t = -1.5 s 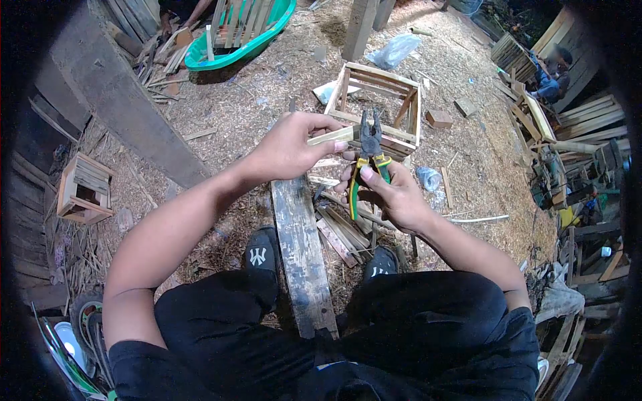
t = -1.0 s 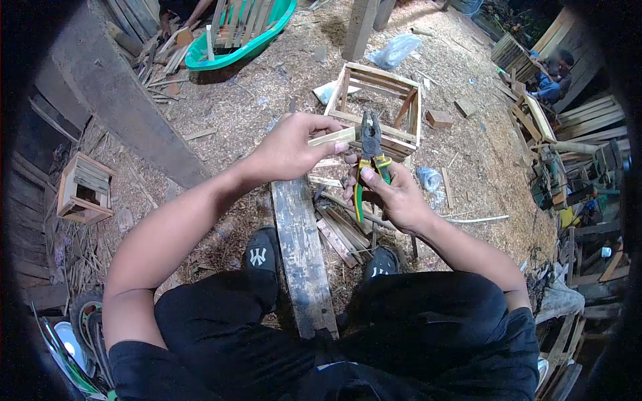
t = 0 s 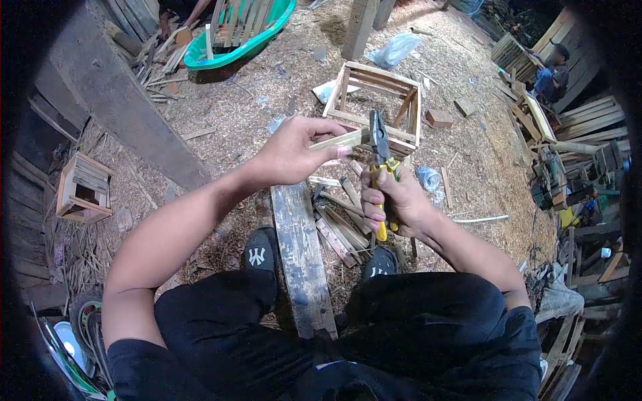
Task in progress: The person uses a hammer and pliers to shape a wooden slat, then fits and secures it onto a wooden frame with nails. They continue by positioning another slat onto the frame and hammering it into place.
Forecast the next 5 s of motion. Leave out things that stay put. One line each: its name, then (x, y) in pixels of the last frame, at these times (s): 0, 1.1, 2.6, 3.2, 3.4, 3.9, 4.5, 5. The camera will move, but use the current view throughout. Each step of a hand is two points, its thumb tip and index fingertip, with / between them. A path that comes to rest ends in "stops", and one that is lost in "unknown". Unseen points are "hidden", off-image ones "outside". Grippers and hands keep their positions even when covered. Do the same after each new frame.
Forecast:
pale wooden slat: (327, 143) (333, 127) (285, 185) (294, 185) (293, 185) (293, 185) (295, 183) (299, 183)
green and yellow pliers: (382, 164) (377, 166) hidden (340, 172) stops
wooden-handled hammer: (349, 208) (349, 208) (338, 197) (331, 181) (321, 177) (320, 175) (320, 171) (332, 182)
left hand: (346, 151)/(348, 142) (325, 126)/(327, 144) (278, 190)/(286, 177) (284, 191)/(293, 185) (283, 189)/(290, 185) (281, 191)/(290, 185) (281, 187)/(294, 180) (282, 191)/(302, 175)
right hand: (379, 165)/(363, 183) (377, 168)/(355, 174) (366, 207)/(358, 198) (355, 200)/(347, 185) (349, 197)/(335, 178) (351, 195)/(332, 175) (350, 190)/(334, 171) (352, 207)/(344, 189)

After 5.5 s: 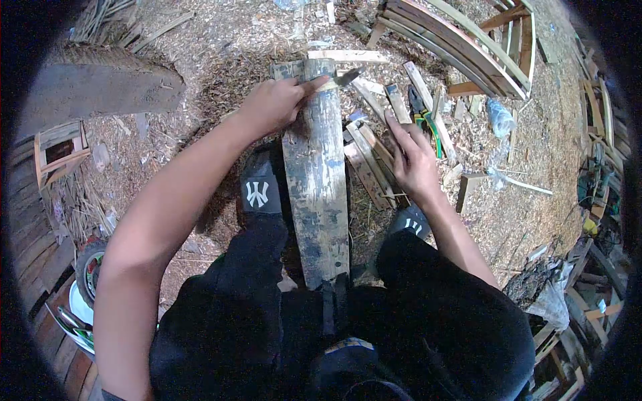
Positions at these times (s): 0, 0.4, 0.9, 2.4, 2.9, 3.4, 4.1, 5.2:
wooden-handled hammer: (373, 104) (382, 97) (380, 101) (375, 97) (370, 101) (388, 91) (373, 99) (372, 99)
left hand: (293, 98)/(330, 75) (290, 102)/(329, 73) (292, 98)/(327, 75) (293, 98)/(328, 74) (292, 98)/(329, 72) (293, 92)/(308, 80) (294, 97)/(329, 76) (290, 98)/(327, 74)
right hand: (399, 144)/(389, 116) (399, 141)/(393, 111) (400, 145)/(394, 112) (400, 139)/(389, 108) (399, 144)/(386, 113) (406, 129)/(401, 99) (403, 140)/(390, 107) (401, 146)/(390, 112)

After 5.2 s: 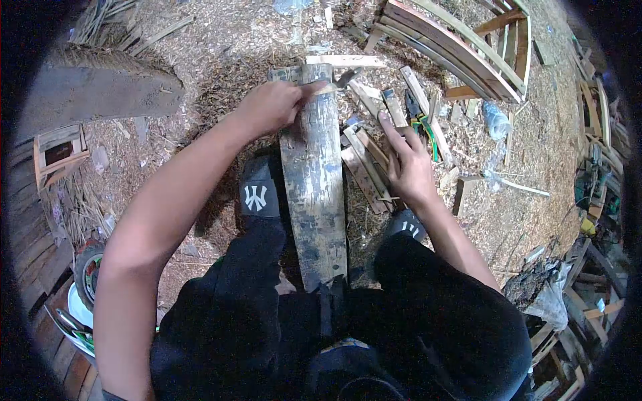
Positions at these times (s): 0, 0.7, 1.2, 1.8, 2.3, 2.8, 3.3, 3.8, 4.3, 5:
pale wooden slat: (323, 90) (325, 90) (323, 90) (322, 90) (324, 89) (324, 91) (326, 89) (317, 84) (322, 73) (357, 87)
wooden-handled hammer: (369, 104) (375, 99) (375, 100) (382, 102) (379, 103) (379, 101) (376, 108) (388, 132) (368, 99) (368, 99)
left hand: (288, 103)/(325, 80) (291, 100)/(322, 81) (291, 101)/(323, 78) (291, 101)/(322, 81) (290, 102)/(323, 81) (290, 102)/(323, 79) (291, 100)/(321, 81) (296, 90)/(310, 82) (308, 75)/(312, 75) (355, 79)/(363, 83)
right hand: (398, 150)/(386, 117) (398, 150)/(385, 115) (396, 151)/(384, 116) (393, 144)/(392, 115) (389, 144)/(387, 116) (392, 136)/(390, 106) (391, 135)/(386, 110) (405, 140)/(403, 131) (417, 129)/(429, 112) (418, 135)/(399, 124)

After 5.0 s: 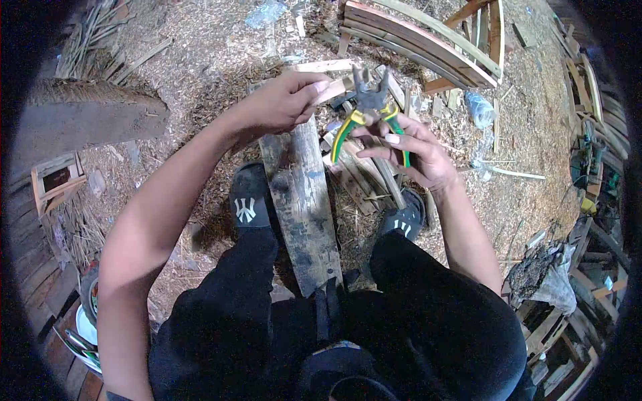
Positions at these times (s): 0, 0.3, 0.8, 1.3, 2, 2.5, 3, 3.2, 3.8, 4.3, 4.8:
pale wooden slat: (327, 93) (332, 95) (333, 102) (321, 95) (258, 112) (246, 113) (247, 103) (254, 103) (325, 109) (352, 101) (412, 62)
green and yellow pliers: (371, 113) (371, 114) (372, 116) (359, 112) (314, 122) (290, 123) (299, 129) (322, 130) (378, 109) stops
left hand: (323, 86)/(333, 88) (326, 92)/(340, 90) (329, 99)/(343, 104) (319, 90)/(323, 107) (247, 113)/(249, 130) (238, 117)/(236, 130) (238, 114)/(240, 118) (245, 114)/(248, 103) (310, 120)/(313, 103) (301, 98)/(295, 102) (321, 32)/(327, 31)
right hand: (390, 133)/(371, 124) (386, 134)/(363, 115) (385, 122)/(356, 127) (353, 120)/(355, 130) (327, 135)/(325, 120) (307, 127)/(308, 133) (321, 133)/(325, 133) (340, 140)/(343, 141) (354, 110)/(352, 108) (411, 110)/(405, 112) (492, 99)/(489, 92)

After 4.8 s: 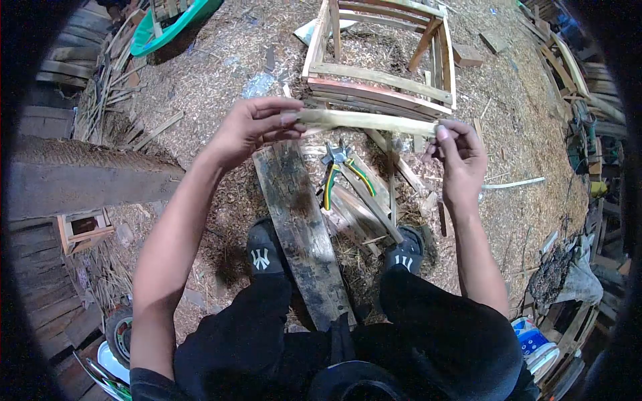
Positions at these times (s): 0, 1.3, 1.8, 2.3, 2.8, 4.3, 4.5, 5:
pale wooden slat: (363, 120) (351, 129) (334, 124) (331, 138) (327, 132) (335, 30) (330, 34) (321, 32)
left hand: (290, 113)/(298, 108) (285, 117)/(278, 117) (271, 109)/(268, 114) (273, 115)/(267, 118) (280, 105)/(279, 121) (266, 75)/(290, 96) (269, 74)/(288, 94) (321, 62)/(310, 48)
right hand: (440, 129)/(438, 123) (419, 137)/(415, 132) (404, 140)/(399, 132) (387, 162)/(382, 158) (380, 166)/(381, 162) (331, 21)/(332, 28) (325, 29)/(330, 35) (317, 29)/(322, 36)

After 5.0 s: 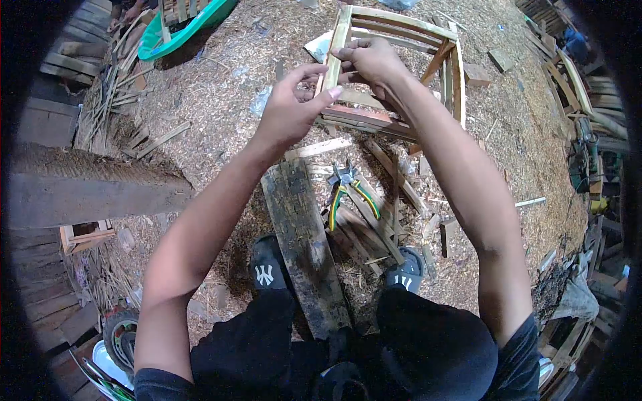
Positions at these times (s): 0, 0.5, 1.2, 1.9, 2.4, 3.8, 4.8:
left hand: (336, 89)/(324, 71) (329, 104)/(328, 79) (327, 106)/(328, 83) (319, 103)/(328, 77) (315, 101)/(321, 77) (320, 96)/(320, 71) (323, 100)/(322, 69)

